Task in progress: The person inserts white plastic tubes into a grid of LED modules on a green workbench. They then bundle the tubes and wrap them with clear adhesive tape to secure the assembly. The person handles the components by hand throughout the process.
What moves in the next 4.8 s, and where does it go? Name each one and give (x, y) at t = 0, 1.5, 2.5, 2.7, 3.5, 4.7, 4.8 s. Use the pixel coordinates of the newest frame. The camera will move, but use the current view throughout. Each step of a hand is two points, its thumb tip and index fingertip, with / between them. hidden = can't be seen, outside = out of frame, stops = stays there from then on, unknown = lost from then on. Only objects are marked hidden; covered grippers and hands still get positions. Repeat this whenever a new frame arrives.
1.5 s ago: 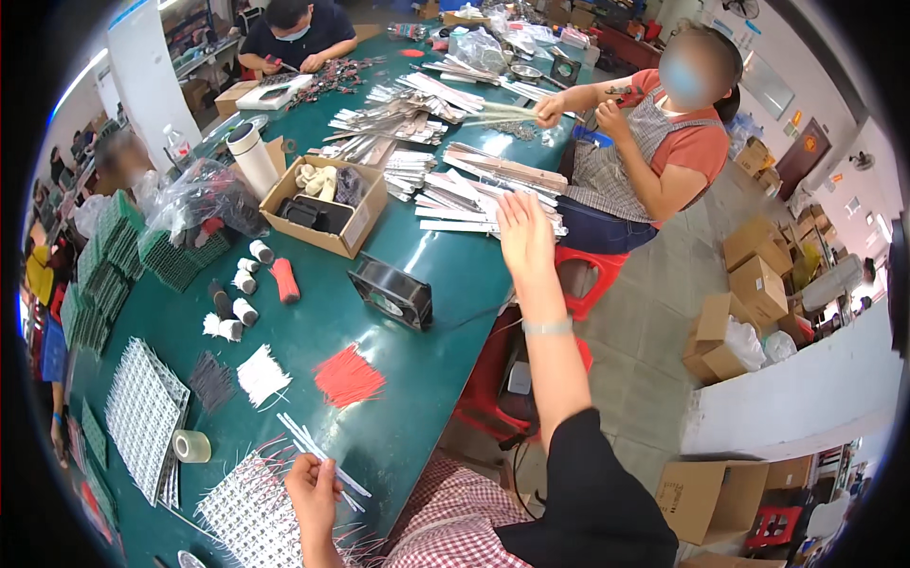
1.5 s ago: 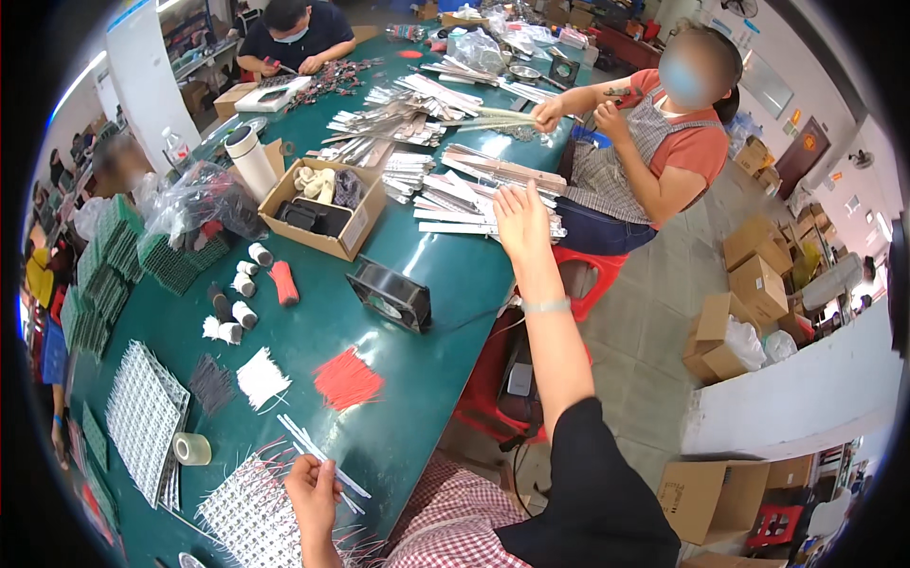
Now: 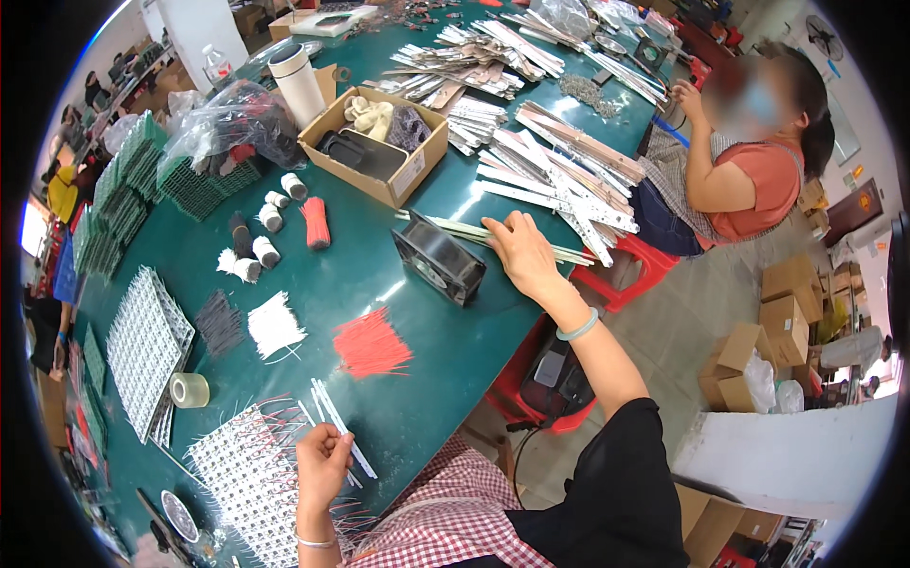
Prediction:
short white strip: (346, 429) (343, 394) (347, 422) stops
long thin white strip: hidden (476, 323) (370, 420) (375, 424) (389, 423) (566, 363) (562, 362)
left hand: (349, 436)/(345, 442) (347, 407)/(354, 406) (367, 413)/(361, 410) (370, 416)/(367, 414) (347, 419)/(339, 419) (519, 251)/(519, 248) (519, 248)/(519, 244)
right hand: (492, 242)/(490, 224) (478, 302)/(461, 270) (370, 401)/(348, 386) (367, 391)/(349, 379) (389, 373)/(375, 365) (593, 333)/(587, 318) (593, 329)/(586, 314)

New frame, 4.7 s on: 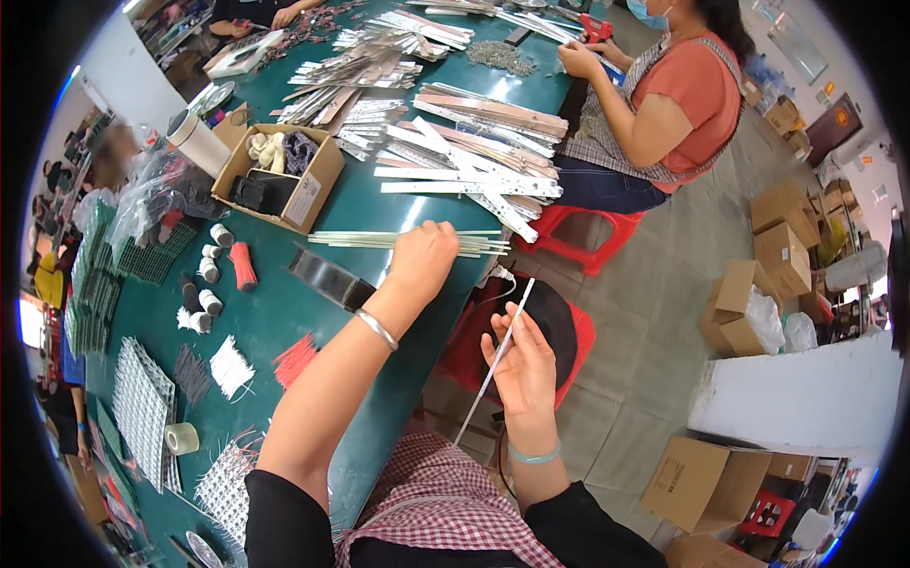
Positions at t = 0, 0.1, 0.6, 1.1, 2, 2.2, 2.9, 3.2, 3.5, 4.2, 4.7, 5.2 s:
long thin white strip: (496, 361) (491, 361) (458, 375) (390, 435) (425, 423) (461, 406) (488, 376) (489, 375) (464, 381) (381, 461) (363, 455) (366, 447)
long pale green strip: (412, 241) (412, 240) (444, 353) (388, 435) (310, 341) (365, 223) (417, 276) stops
long pale green strip: hidden hidden hidden hidden hidden hidden (413, 232) (466, 184) (436, 388) (342, 475) stops
left hand: (435, 246)/(434, 243) (434, 243)/(432, 240) (436, 366)/(436, 359) (386, 436)/(389, 435) (313, 359)/(314, 348) (405, 252)/(409, 244) (438, 229)/(440, 221) (481, 184)/(479, 172) (446, 335)/(452, 331) (326, 435)/(328, 435) (299, 421)/(295, 424) (295, 424)/(294, 427)
right hand: (523, 322)/(513, 307) (521, 319)/(511, 303) (487, 327)/(471, 311) (392, 395)/(371, 380) (438, 373)/(426, 358) (482, 359)/(473, 344) (514, 332)/(503, 318) (514, 330)/(504, 318) (483, 340)/(470, 326) (374, 417)/(360, 405) (353, 416)/(342, 405) (364, 394)/(353, 385)

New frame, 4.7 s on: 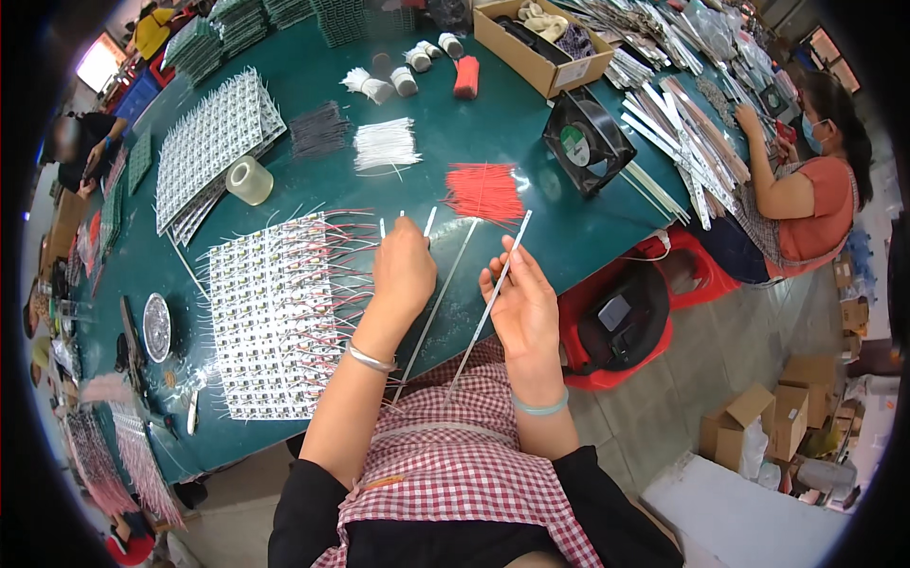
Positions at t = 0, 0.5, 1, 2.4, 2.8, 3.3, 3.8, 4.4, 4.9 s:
short white strip: (384, 233) (384, 233) (392, 287) (384, 260) stops
long thin white strip: (491, 304) (503, 297) hidden (505, 301) (462, 288) (277, 319) (285, 323) (289, 323) (287, 331)
left hand: (423, 238)/(413, 238) (417, 237)/(411, 240) (412, 237)/(405, 238) (471, 330)/(476, 317) (427, 324)/(428, 314) (275, 343)/(277, 344) (284, 346)/(287, 347) stops
right hand: (519, 256)/(510, 241) (550, 241)/(541, 229) unknown

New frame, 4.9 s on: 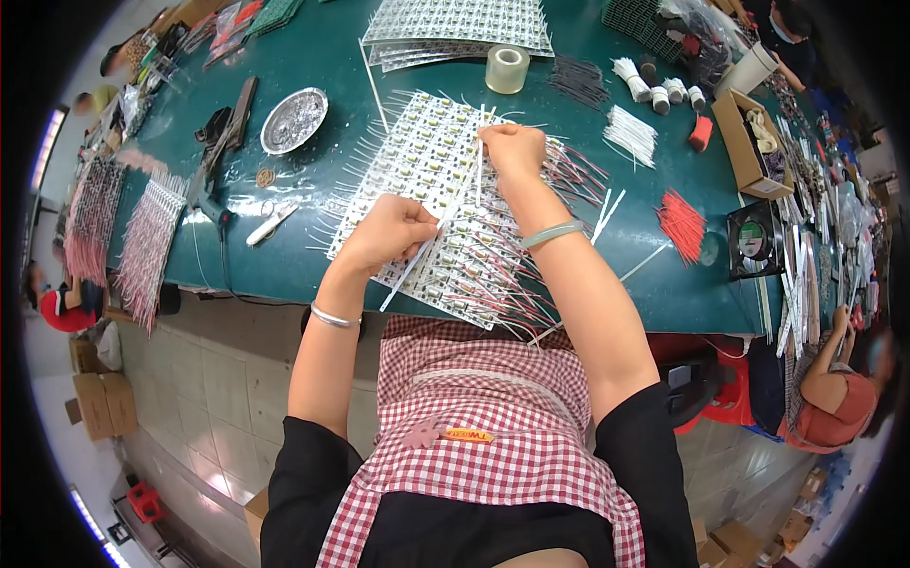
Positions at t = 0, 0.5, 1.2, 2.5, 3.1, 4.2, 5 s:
short white strip: (609, 216) (609, 216) (609, 216) (605, 243) (669, 275) (666, 282) (665, 290)
long thin white strip: (444, 216) (451, 215) (454, 215) (656, 320) (650, 301) (653, 310) (653, 316)
left hand: (437, 231)/(436, 232) (441, 231)/(439, 233) (447, 232)/(447, 232) (620, 223)/(616, 219) (674, 254)/(669, 255) (669, 252)/(685, 221) (685, 232)/(677, 239)
right hand: (484, 133)/(485, 136) (485, 131)/(489, 136) (492, 123)/(489, 126) (687, 278)/(683, 269) (672, 264)/(665, 257) (671, 267)/(663, 253) (672, 274)/(658, 259)

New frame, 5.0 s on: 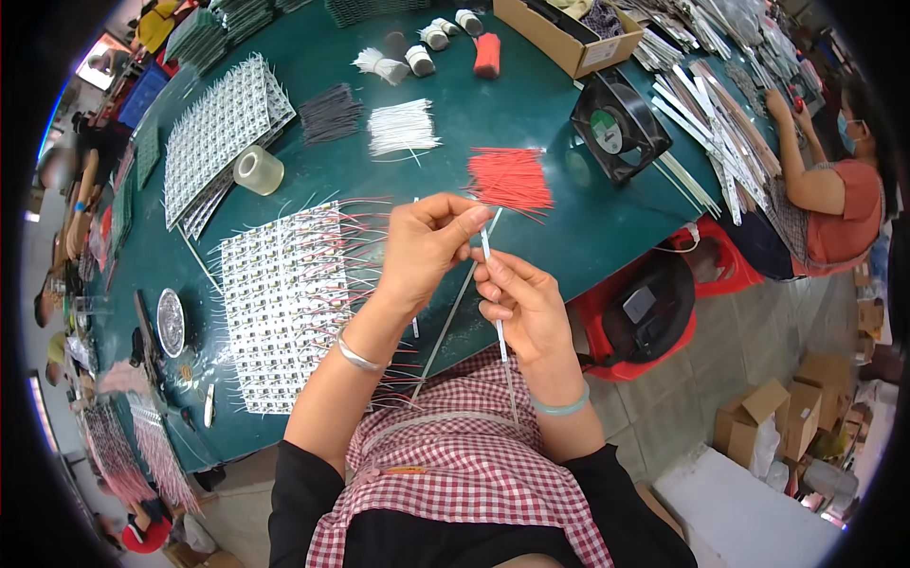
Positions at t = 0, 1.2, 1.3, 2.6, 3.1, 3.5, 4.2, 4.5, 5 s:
short white strip: (493, 288) (514, 265) (516, 251) (507, 259) (565, 243) (655, 267) (679, 271) stops
long thin white strip: (499, 321) (509, 298) (511, 284) (509, 290) (560, 280) (645, 290) (667, 289) stops
long pale green strip: (458, 302) (485, 316) (498, 276) (507, 284) (557, 175) (723, 98) (658, 137) stops
left hand: (483, 208)/(486, 217) (506, 228)/(505, 226) (506, 209)/(505, 208) (492, 220)/(488, 220) (589, 123)/(586, 125) (752, 148)/(766, 148) (684, 192)/(684, 187) (705, 197)/(707, 193) (710, 183)/(712, 181)
right hand: (499, 260)/(480, 251) (527, 237)/(510, 222) (530, 224)/(514, 207) (507, 227)/(493, 208) (582, 224)/(565, 209) (669, 260)/(659, 242) (686, 273)/(682, 257) stops

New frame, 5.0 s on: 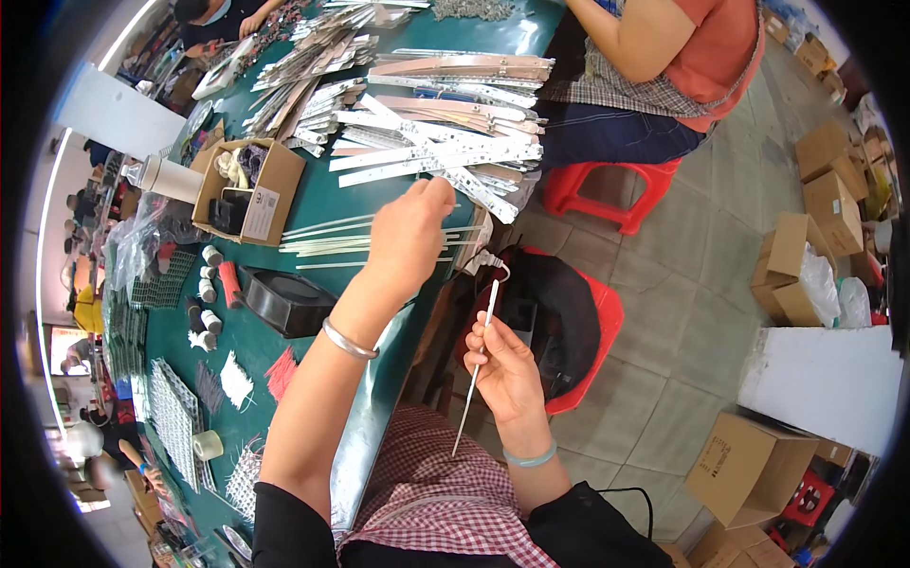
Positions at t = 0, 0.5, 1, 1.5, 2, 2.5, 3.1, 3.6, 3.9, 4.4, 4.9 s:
short white strip: (483, 335) (482, 337) (472, 340) (482, 336) (484, 329) (477, 355) (505, 324) (423, 372) (386, 412) (343, 485) (329, 539)
long thin white strip: (476, 368) (474, 370) (465, 369) (470, 370) (472, 363) (473, 362) (490, 355) (425, 398) (393, 438) (358, 507) (346, 555)
long pale green strip: hidden (379, 244) (327, 223) (380, 255) stops
long pale green strip: hidden hidden hidden hidden (374, 249) (466, 255) (437, 333) (411, 407) (392, 437) (359, 507) (347, 555)
left hand: (443, 207)/(444, 202) (462, 220)/(463, 215) (412, 230)/(424, 215) (444, 277)/(447, 262) (437, 234)/(433, 230) (481, 267)/(488, 233) (555, 414)/(570, 380) (389, 333)/(392, 320) (359, 377)/(356, 357) (307, 449)/(293, 432) (276, 514)/(270, 500)
right hand: (494, 331)/(478, 315) (494, 330)/(480, 315) (485, 328)/(470, 314) (492, 328)/(480, 314) (493, 322)/(483, 306) (495, 319)/(486, 302) (515, 315)/(504, 301) (431, 367)/(409, 353) (401, 401)/(382, 387) (347, 465)/(327, 455) (321, 517)/(304, 506)

